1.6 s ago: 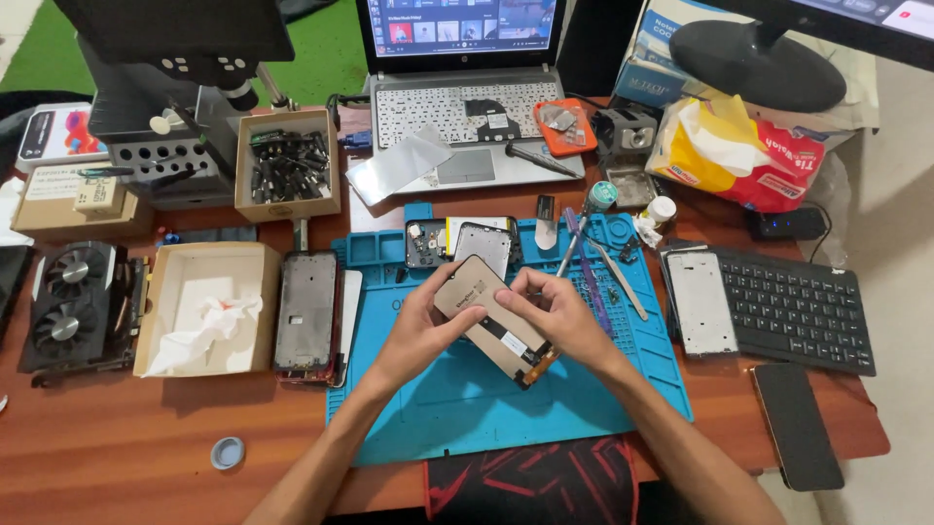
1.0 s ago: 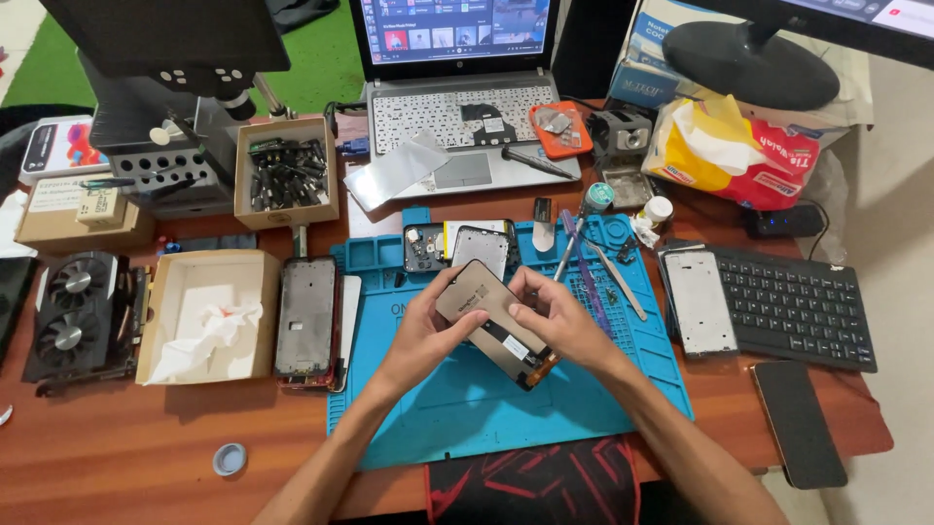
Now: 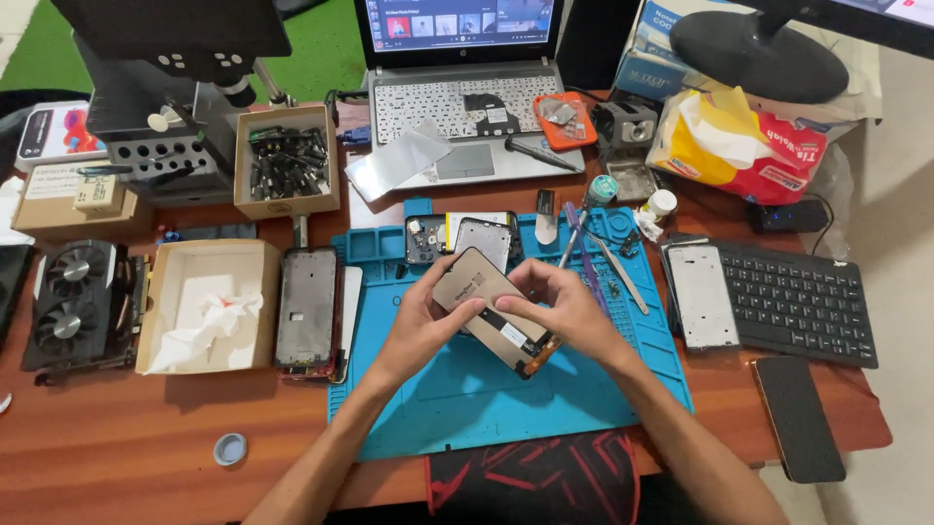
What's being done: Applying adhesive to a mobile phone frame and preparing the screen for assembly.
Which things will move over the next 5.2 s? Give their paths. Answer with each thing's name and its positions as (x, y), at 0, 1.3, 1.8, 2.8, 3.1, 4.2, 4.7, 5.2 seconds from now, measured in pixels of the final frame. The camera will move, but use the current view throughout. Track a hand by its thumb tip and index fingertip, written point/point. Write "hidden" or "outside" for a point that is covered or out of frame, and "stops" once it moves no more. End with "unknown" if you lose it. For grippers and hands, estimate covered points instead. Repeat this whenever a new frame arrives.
phone display panel with flex cable: (495, 311) (514, 344) (483, 304) (538, 239) (546, 231) (565, 211) (496, 241) (488, 269)
grey phone mid-frame: (483, 244) (483, 244) (483, 244) (476, 275) (472, 267) (431, 252) (422, 250) (405, 240)
left hand: (482, 302)/(476, 252) (504, 331)/(511, 285) (422, 258)/(458, 250) (423, 252)/(449, 248) (420, 249)/(452, 241) (399, 244)/(418, 213) (411, 266)/(414, 220) (403, 260)/(396, 205)
right hand: (494, 307)/(498, 291) (498, 291)/(533, 325) (483, 315)/(496, 329) (556, 241)/(555, 225) (560, 238)/(548, 218) (602, 223)/(550, 210) (511, 318)/(538, 218) (504, 327)/(531, 224)

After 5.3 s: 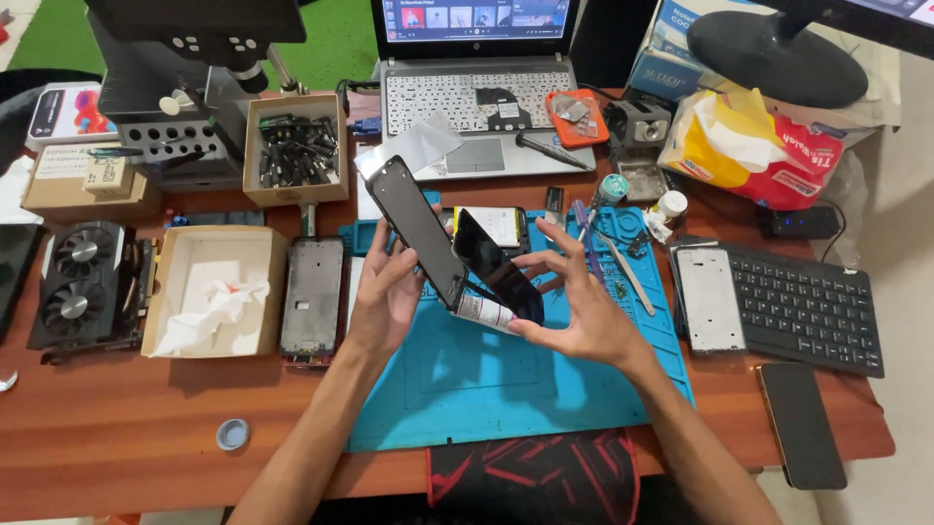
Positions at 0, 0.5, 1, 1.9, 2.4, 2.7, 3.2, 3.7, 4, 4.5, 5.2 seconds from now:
phone display panel with flex cable: (498, 265) (496, 269) (509, 238) (491, 238) (482, 247) (478, 260) (460, 253) (454, 260) (457, 262) (461, 275) (488, 294)
grey phone mid-frame: (417, 232) (421, 234) (464, 262) (468, 266) (464, 264) (460, 257) (447, 257) (446, 270) (446, 272) hidden hidden
left hand: (412, 253)/(408, 197) (419, 254)/(410, 200) (475, 291)/(457, 224) (482, 300)/(461, 221) (484, 300)/(461, 223) (487, 303)/(463, 226) (472, 287)/(462, 232) (439, 261)/(457, 230) (440, 262)/(459, 227) (458, 265)/(464, 224) (484, 300)/(497, 248)
right hand: (512, 326)/(542, 221) (512, 327)/(545, 219) (508, 305)/(547, 212) (498, 310)/(538, 220) (493, 318)/(520, 229) (486, 327)/(496, 244) (485, 332)/(475, 261) (495, 310)/(496, 277) (484, 326)/(482, 310) (493, 342)/(502, 294) (542, 280)/(559, 234)

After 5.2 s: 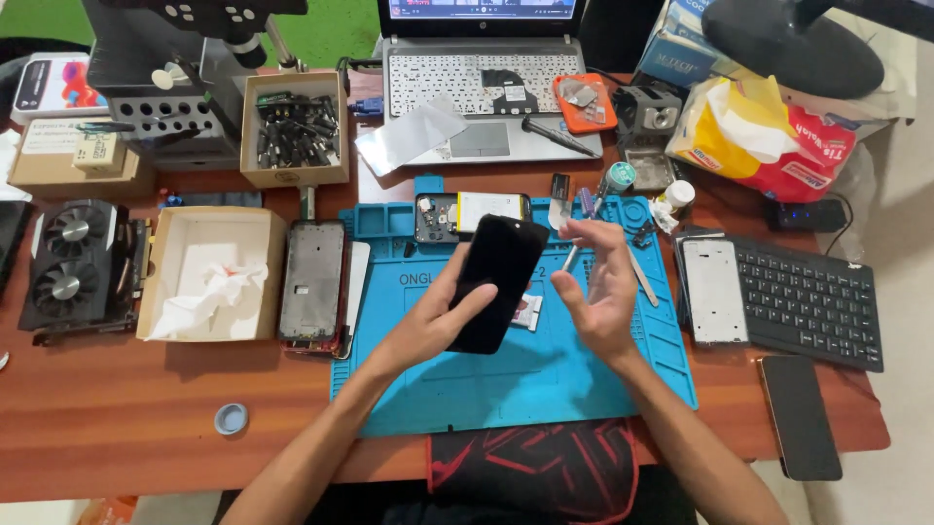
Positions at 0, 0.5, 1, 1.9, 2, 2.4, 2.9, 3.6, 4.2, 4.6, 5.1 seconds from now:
phone display panel with flex cable: (496, 283) (527, 309) (528, 305) (453, 256) (453, 256) (459, 247) hidden hidden hidden hidden hidden
grey phone mid-frame: hidden hidden hidden hidden hidden hidden (462, 247) (360, 203) (444, 275) (476, 327) (476, 330)
white and purple glue tube: (525, 311) (525, 311) (525, 311) (525, 311) (525, 311) (525, 311) (525, 311) (525, 311) (602, 235) (594, 267) (594, 273)
left hand: (492, 288)/(506, 236) (522, 320)/(540, 282) (514, 320)/(540, 291) (470, 271)/(454, 215) (474, 271)/(458, 216) (471, 264)/(430, 207) (470, 272)/(471, 220) (367, 218)/(321, 174) (445, 267)/(451, 229) (481, 281)/(483, 273) (518, 292)/(533, 257)
right hand: (552, 269)/(570, 222) (535, 276)/(531, 264) (541, 279)/(535, 266) (492, 297)/(500, 277) (486, 305)/(489, 289) (501, 296)/(502, 288) (476, 319)/(480, 297) (511, 288)/(524, 280) (545, 255)/(556, 223) (529, 270)/(530, 245) (528, 286)/(528, 253)

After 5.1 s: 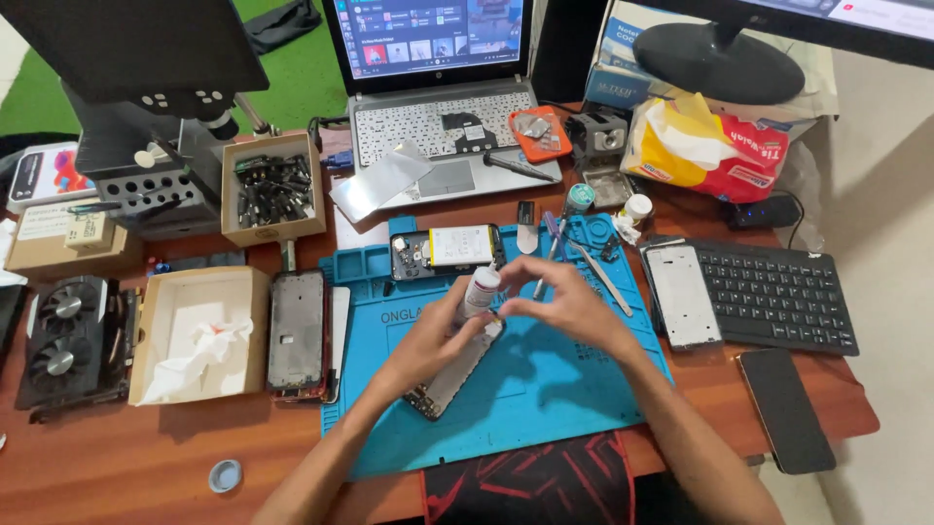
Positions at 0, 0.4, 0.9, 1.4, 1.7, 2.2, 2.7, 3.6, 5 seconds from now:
white and purple glue tube: (479, 293) (460, 250) (464, 237) (482, 254) (483, 252) (483, 259) (486, 267) (479, 268) (478, 257)
small crumpled tissue wad: (625, 227) (622, 223) (608, 206) (520, 252) (521, 253) (521, 265) (524, 272) (526, 273) (531, 267)
left hand: (487, 317)/(498, 283) (464, 272)/(475, 260) (484, 267)/(477, 256) (496, 281)/(491, 267) (488, 281)/(484, 264) (475, 287)/(473, 276) (475, 295)/(475, 276) (488, 295)/(501, 258) (499, 267)/(506, 265)
right hand: (496, 311)/(494, 279) (623, 230)/(628, 219) (608, 217)/(612, 200) (526, 257)/(524, 238) (523, 272)/(522, 241) (521, 277)/(516, 251) (523, 271)/(515, 265) (525, 273)/(521, 270) (529, 266)/(529, 263)

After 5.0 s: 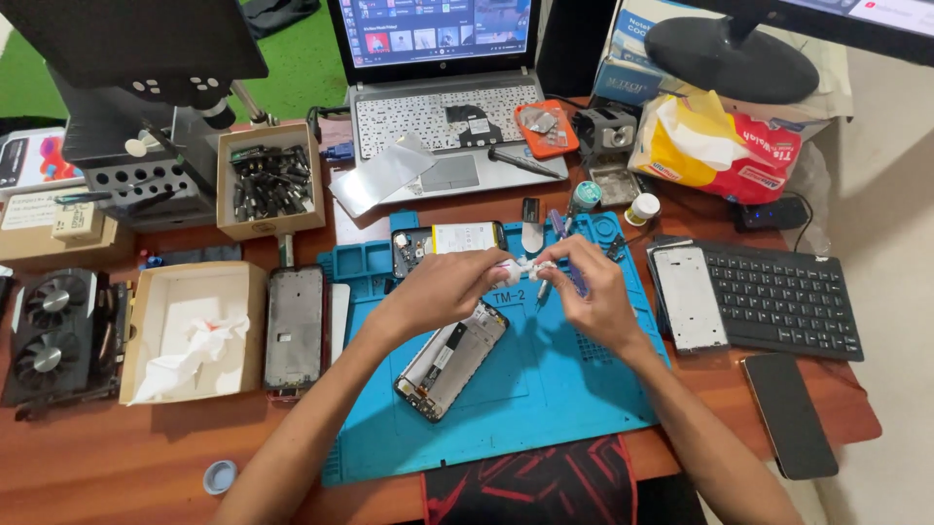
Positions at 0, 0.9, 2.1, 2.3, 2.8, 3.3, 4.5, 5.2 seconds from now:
white and purple glue tube: (502, 273) (406, 189) (380, 239) (381, 239) (377, 245) (455, 280) (419, 250) (403, 244)
small crumpled tissue wad: (539, 268) (609, 217) stops
left hand: (507, 269)/(512, 266) (428, 204)/(425, 176) (388, 285)/(376, 268) (393, 286)/(379, 265) (373, 279)/(366, 265) (502, 285)/(498, 283) (467, 237)/(458, 246) (455, 223)/(449, 236)
right hand: (536, 267)/(536, 264) (625, 218)/(631, 219) (567, 237)/(582, 245) (568, 238)/(582, 245) (561, 240)/(562, 238) (514, 296)/(498, 295) (522, 252)/(536, 254) (548, 234)/(542, 239)

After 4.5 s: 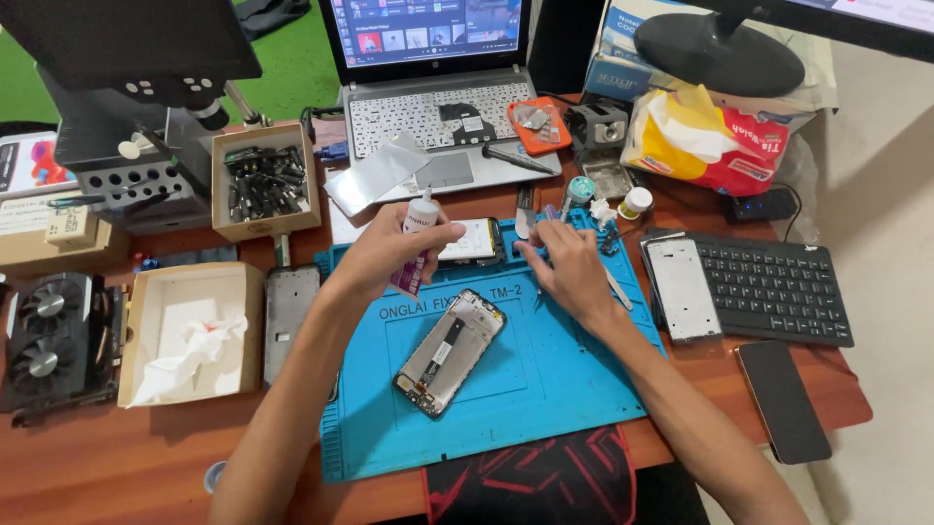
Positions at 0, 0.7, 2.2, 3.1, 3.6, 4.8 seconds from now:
white and purple glue tube: (416, 244) (401, 238) (446, 248) (462, 255) (463, 253) (466, 263)
small black glue cap: hidden hidden (504, 188) (498, 215) (497, 215) hidden
left hand: (463, 230)/(454, 239) (451, 216)/(445, 230) (487, 240)/(475, 262) (501, 239)/(479, 290) (497, 238)/(476, 287) (489, 279)/(466, 271)
right hand: (517, 246)/(531, 248) (543, 228)/(537, 232) (504, 194)/(499, 182) (499, 216)/(496, 203) (498, 217)/(495, 203) (475, 233)/(512, 262)

